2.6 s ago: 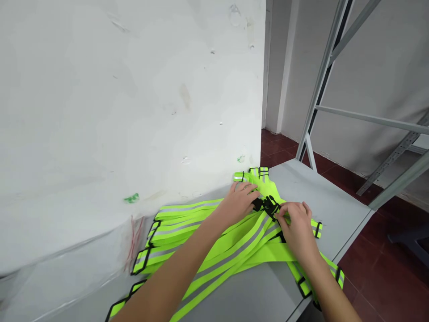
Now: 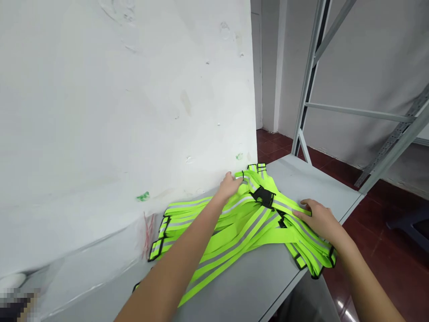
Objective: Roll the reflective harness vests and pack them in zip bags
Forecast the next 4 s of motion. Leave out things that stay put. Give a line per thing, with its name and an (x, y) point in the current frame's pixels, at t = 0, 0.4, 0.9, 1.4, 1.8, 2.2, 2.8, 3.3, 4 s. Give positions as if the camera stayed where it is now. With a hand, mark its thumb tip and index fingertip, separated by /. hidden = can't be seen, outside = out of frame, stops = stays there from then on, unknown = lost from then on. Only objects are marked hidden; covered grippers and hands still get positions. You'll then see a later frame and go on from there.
neon yellow reflective harness vest: (255, 213) (257, 207) (248, 230) (261, 229) (253, 220) (252, 221) (252, 219) (251, 220) (257, 216)
left hand: (245, 179)/(239, 175) (245, 169)/(239, 172) (230, 158)/(223, 161) (276, 169)/(273, 163) (277, 240)/(273, 222) (285, 248)/(282, 221) (298, 246)/(284, 230) (294, 240)/(285, 224) (286, 244)/(287, 225)
right hand: (295, 211)/(300, 206) (301, 201)/(308, 204) (298, 250)/(288, 249) (293, 251)/(300, 255) (279, 208)/(286, 217) (279, 212)/(283, 212) (264, 174)/(271, 173) (256, 182)/(260, 171) (290, 245)/(286, 243)

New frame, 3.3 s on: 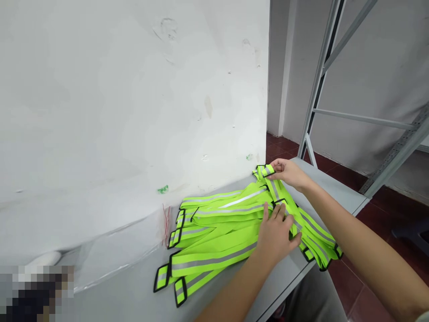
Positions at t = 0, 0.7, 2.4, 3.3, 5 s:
neon yellow reflective harness vest: (261, 215) (266, 212) (222, 224) (191, 245) (178, 263)
left hand: (301, 234)/(292, 221) (293, 238)/(294, 221) (212, 242)/(218, 201) (143, 273)/(151, 251) (178, 247)/(192, 239)
right hand: (268, 180)/(271, 170) (298, 238)/(294, 236) (233, 199)/(230, 181) (214, 214)/(214, 208) (190, 239)/(191, 226)

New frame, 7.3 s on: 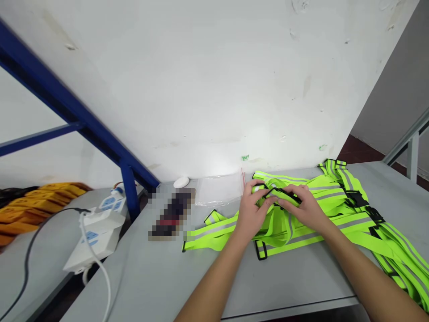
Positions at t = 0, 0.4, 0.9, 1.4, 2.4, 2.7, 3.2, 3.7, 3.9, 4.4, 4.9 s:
neon yellow reflective harness vest: (271, 213) (267, 207) (273, 204) (276, 204) (273, 207) (274, 209) (275, 214) (267, 197) (270, 202) (273, 210) (278, 211)
left hand: (273, 195)/(273, 194) (256, 187)/(256, 174) (268, 204)/(258, 190) (299, 232)/(303, 234) (283, 203)/(270, 203) (279, 203)/(270, 200) (279, 208)/(278, 203) (264, 194)/(257, 190) (270, 203)/(262, 195) (268, 209)/(266, 201) (268, 216)/(271, 200)
right hand: (278, 200)/(279, 196) (280, 196)/(281, 193) (284, 191)/(286, 193) (284, 193)/(285, 193) (283, 195)/(274, 191) (280, 196)/(275, 194) (284, 206)/(280, 197) (290, 196)/(290, 190) (297, 190)/(296, 188) (284, 207)/(275, 191) (279, 204)/(272, 182)

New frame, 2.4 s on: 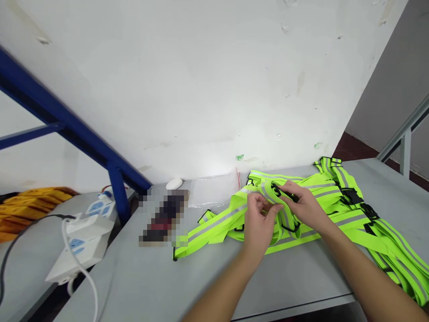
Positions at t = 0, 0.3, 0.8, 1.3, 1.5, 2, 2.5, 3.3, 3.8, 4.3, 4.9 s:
neon yellow reflective harness vest: (268, 207) (269, 210) (270, 214) (262, 198) (264, 202) (268, 210) (273, 211) (272, 215) (276, 216) (276, 201) (272, 199)
left hand: (278, 204)/(266, 203) (274, 203)/(265, 201) (274, 208)/(273, 203) (259, 195)/(252, 191) (265, 204)/(256, 195) (262, 210)/(261, 202) (263, 217)/(267, 201) (261, 203)/(274, 201) (263, 205)/(274, 202) (273, 202)/(247, 164) (237, 210)/(240, 188)
right hand: (279, 195)/(270, 191) (275, 196)/(271, 194) (280, 206)/(275, 197) (285, 196)/(285, 190) (292, 190)/(291, 187) (279, 207)/(270, 191) (274, 204)/(267, 182) (284, 198)/(276, 202) (269, 217)/(270, 198) (286, 191)/(288, 188) (298, 175)/(300, 177)

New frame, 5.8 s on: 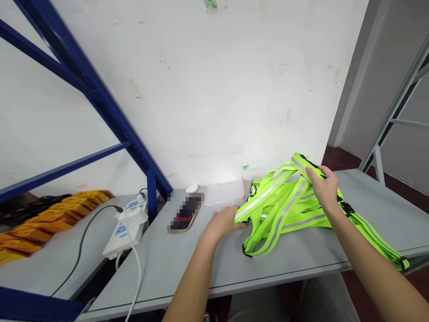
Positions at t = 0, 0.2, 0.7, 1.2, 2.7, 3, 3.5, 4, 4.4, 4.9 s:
neon yellow reflective harness vest: (280, 197) (285, 203) (290, 194) (295, 190) (275, 200) (272, 201) (266, 192) (257, 204) (263, 204) (270, 198)
right hand: (308, 168)/(311, 169) (312, 177)/(317, 175) (303, 180)/(307, 181) (308, 178)/(312, 180) (280, 180)/(276, 175) (272, 186)/(269, 178) (268, 170)/(274, 168) (273, 185)/(262, 179) (279, 182)/(270, 177) (280, 177)/(279, 173)

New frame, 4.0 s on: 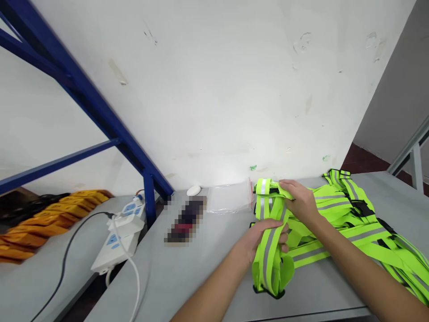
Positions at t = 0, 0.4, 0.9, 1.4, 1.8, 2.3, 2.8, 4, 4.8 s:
neon yellow reflective harness vest: (271, 219) (278, 218) (287, 210) (290, 202) (286, 201) (275, 205) (278, 206) (258, 206) (251, 220)
left hand: (284, 224)/(282, 232) (273, 208)/(276, 209) (278, 207)/(276, 207) (276, 208)/(272, 210) (259, 212)/(252, 224) (267, 192)/(267, 162) (287, 193)/(287, 186) (268, 221)/(273, 207) (253, 200)/(261, 199)
right hand: (290, 193)/(277, 186) (297, 190)/(287, 183) (299, 184)/(298, 179) (309, 178)/(310, 173) (306, 179)/(308, 175) (295, 199)/(289, 192) (294, 194)/(283, 191) (263, 197)/(259, 187) (272, 219)/(251, 205)

